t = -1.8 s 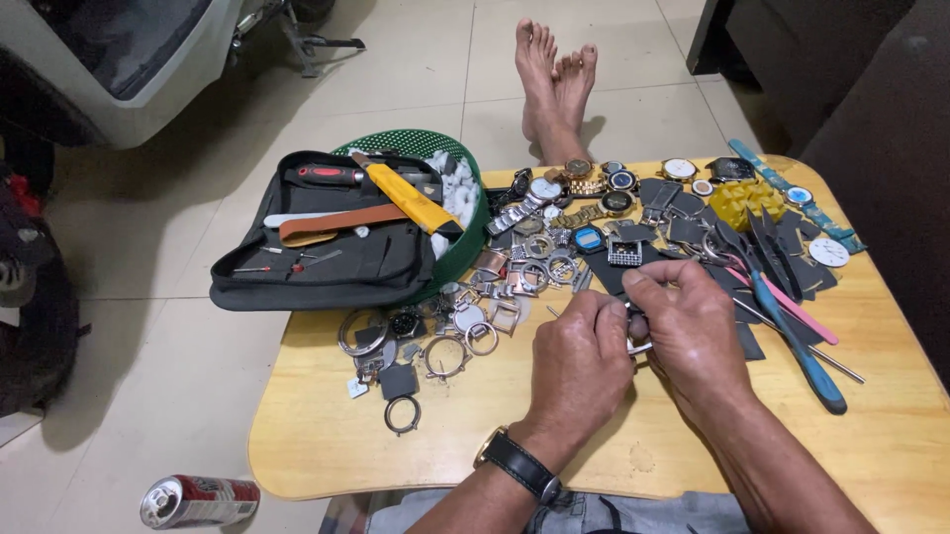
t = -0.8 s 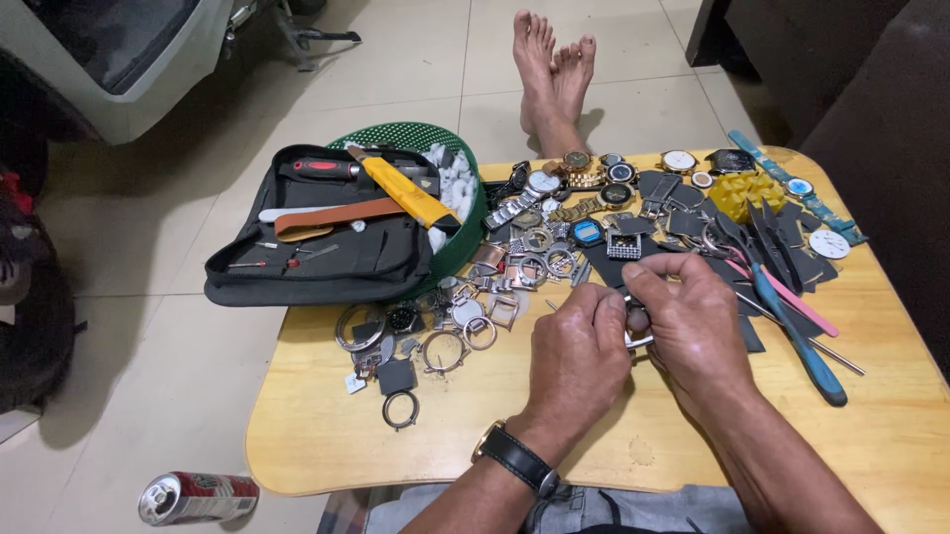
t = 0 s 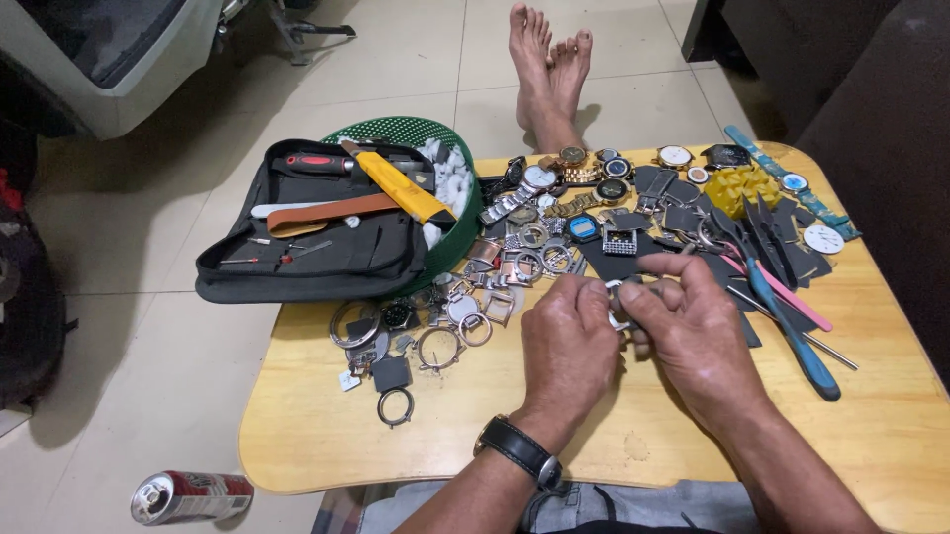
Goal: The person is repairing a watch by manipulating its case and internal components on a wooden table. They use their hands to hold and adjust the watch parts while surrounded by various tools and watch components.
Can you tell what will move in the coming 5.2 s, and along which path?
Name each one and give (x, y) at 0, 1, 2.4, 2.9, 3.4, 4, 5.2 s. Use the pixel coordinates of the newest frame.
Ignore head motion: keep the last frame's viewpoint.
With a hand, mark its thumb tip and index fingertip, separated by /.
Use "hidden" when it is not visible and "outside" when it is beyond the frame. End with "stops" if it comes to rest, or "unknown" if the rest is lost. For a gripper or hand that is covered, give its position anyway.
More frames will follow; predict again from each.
left hand: (590, 287)/(606, 300) (594, 292)/(607, 284) (589, 284)/(597, 281) (591, 284)/(602, 292) (592, 285)/(595, 285) (594, 292)/(606, 280) (597, 294)/(612, 282)
right hand: (624, 287)/(641, 263) (641, 269)/(656, 255) (619, 290)/(639, 263) (640, 277)/(654, 263) (625, 280)/(652, 254) (639, 277)/(659, 262) (638, 270)/(649, 262)

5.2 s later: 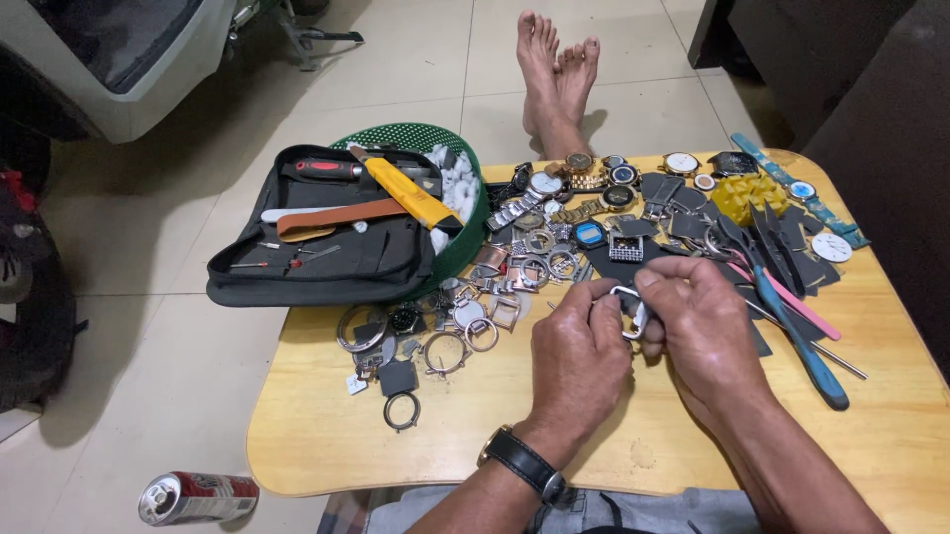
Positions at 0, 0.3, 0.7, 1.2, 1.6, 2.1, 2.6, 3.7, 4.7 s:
right hand: (644, 276)/(654, 268) (644, 284)/(653, 265) (639, 281)/(657, 267) (656, 268)/(670, 259) (638, 293)/(656, 274) (658, 278)/(669, 272) (641, 289)/(653, 278) (653, 275)/(657, 276) (631, 277)/(631, 277)

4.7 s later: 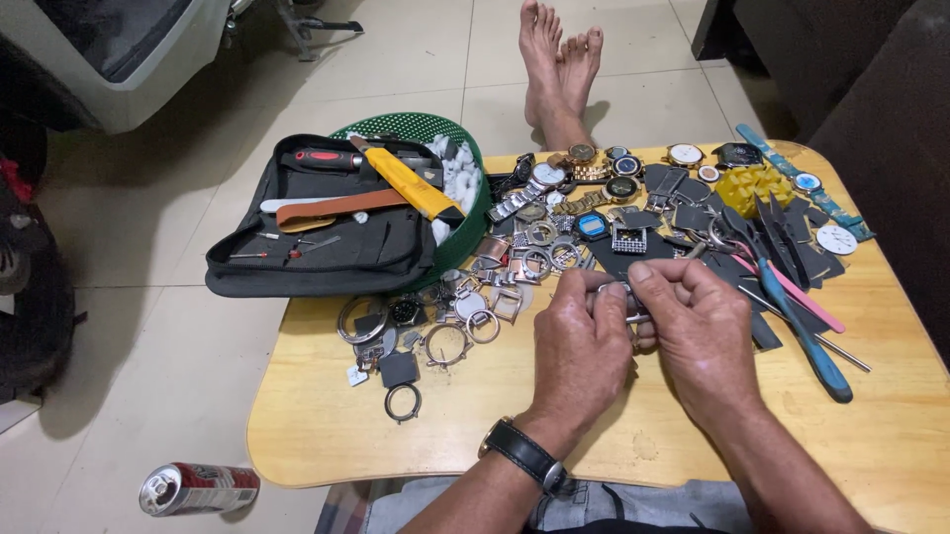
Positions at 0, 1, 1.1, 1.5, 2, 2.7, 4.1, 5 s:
silver square watch case: (628, 303) (628, 296) (638, 302) (641, 304) (632, 300) (636, 306) (641, 318) (641, 316)
small dark gray sandpaper piece: (634, 298) (634, 296) (649, 294) (655, 292) (637, 288) (648, 295) (635, 288) (638, 291)
left hand: (609, 287)/(616, 289) (599, 281)/(606, 290) (614, 289)/(616, 296) (625, 293)/(632, 285) (618, 296)/(623, 291) (621, 301)/(623, 297) (633, 311)/(635, 319) (625, 307)/(634, 311)
right hand: (636, 270)/(636, 270) (645, 282)/(655, 265) (666, 265)/(675, 257) (672, 264)/(683, 256) (651, 281)/(663, 265) (654, 276)/(665, 263) (644, 285)/(648, 267) (646, 281)/(648, 268)

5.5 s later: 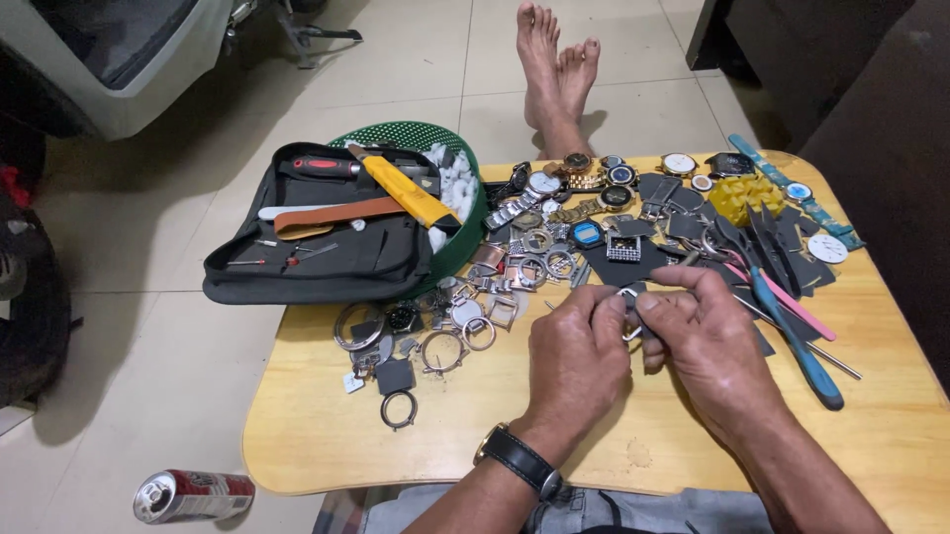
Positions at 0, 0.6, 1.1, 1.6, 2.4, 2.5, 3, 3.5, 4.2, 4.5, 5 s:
small dark gray sandpaper piece: (635, 313) (643, 305) (650, 305) (637, 300) (638, 302) (640, 295) (639, 306) (646, 305) (640, 298) (641, 305) (637, 293)
right hand: (647, 304)/(653, 279) (652, 300)/(656, 280) (660, 289)/(667, 275) (653, 288)/(669, 274) (644, 290)/(662, 271) (661, 282)/(673, 271) (648, 303)/(659, 278) (654, 292)/(661, 277) (635, 304)/(657, 276) (645, 297)/(664, 277) (652, 297)/(670, 280)

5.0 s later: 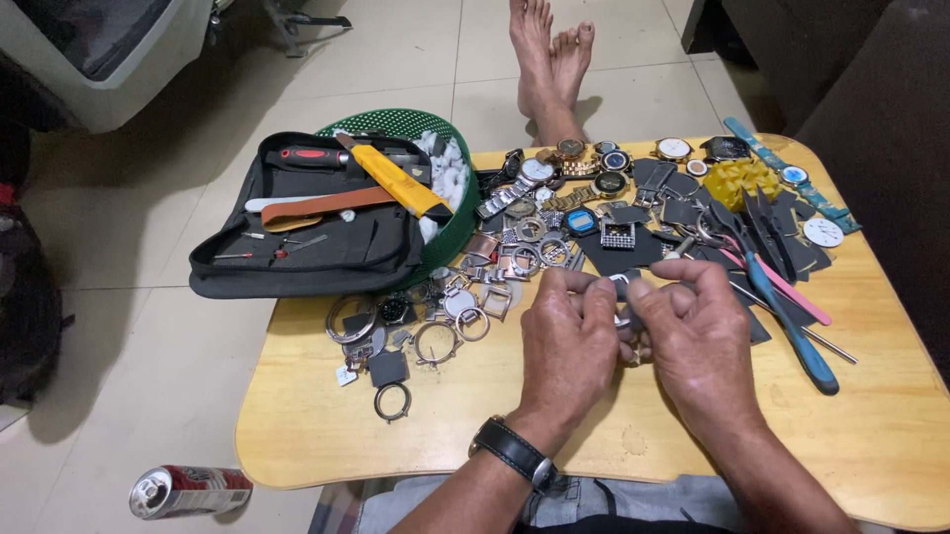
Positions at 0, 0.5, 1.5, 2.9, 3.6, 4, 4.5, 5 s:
small dark gray sandpaper piece: (628, 282) (633, 287) (652, 300) (642, 296) (635, 283) (632, 303) (624, 285) (627, 283)
right hand: (643, 286)/(661, 269) (646, 284)/(668, 263) (665, 283)/(667, 277) (658, 271)/(676, 256) (637, 287)/(672, 254) (635, 287)/(634, 272) (623, 285)/(631, 272) (625, 292)/(644, 265)

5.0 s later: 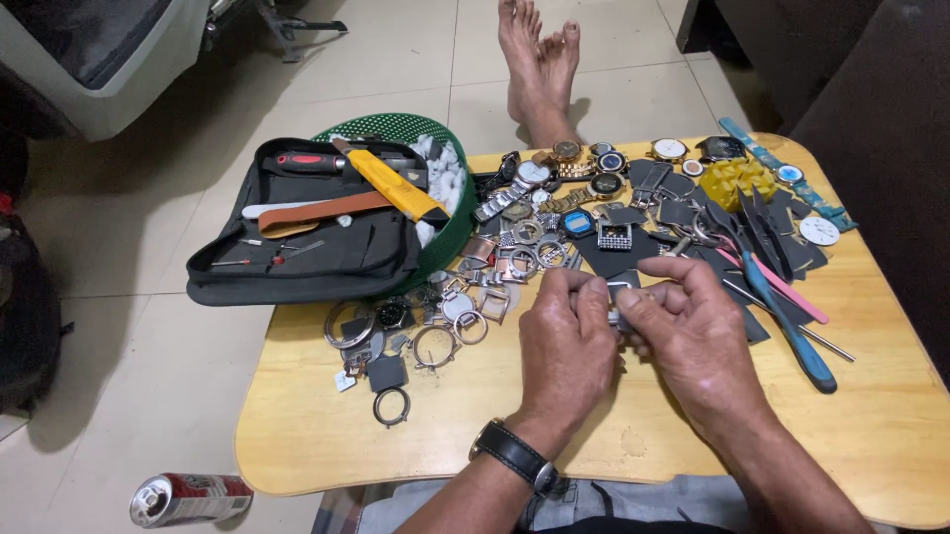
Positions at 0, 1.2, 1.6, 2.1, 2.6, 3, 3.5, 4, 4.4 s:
silver square watch case: (615, 304) (612, 299) (626, 309) (629, 315) (628, 314) (626, 314) (633, 315) (616, 312) (624, 314)
left hand: (586, 280)/(597, 289) (590, 280)/(593, 294) (605, 292)/(608, 304) (604, 289)/(620, 304) (602, 285)/(611, 302) (603, 290)/(613, 310) (605, 291)/(615, 313) (601, 290)/(597, 301) (602, 297)/(620, 295)
right hand: (623, 294)/(641, 266) (629, 292)/(645, 275) (649, 275)/(660, 264) (627, 270)/(644, 256) (627, 285)/(644, 266) (624, 288)/(637, 261) (637, 281)/(651, 259) (622, 308)/(635, 276) (637, 286)/(652, 273)

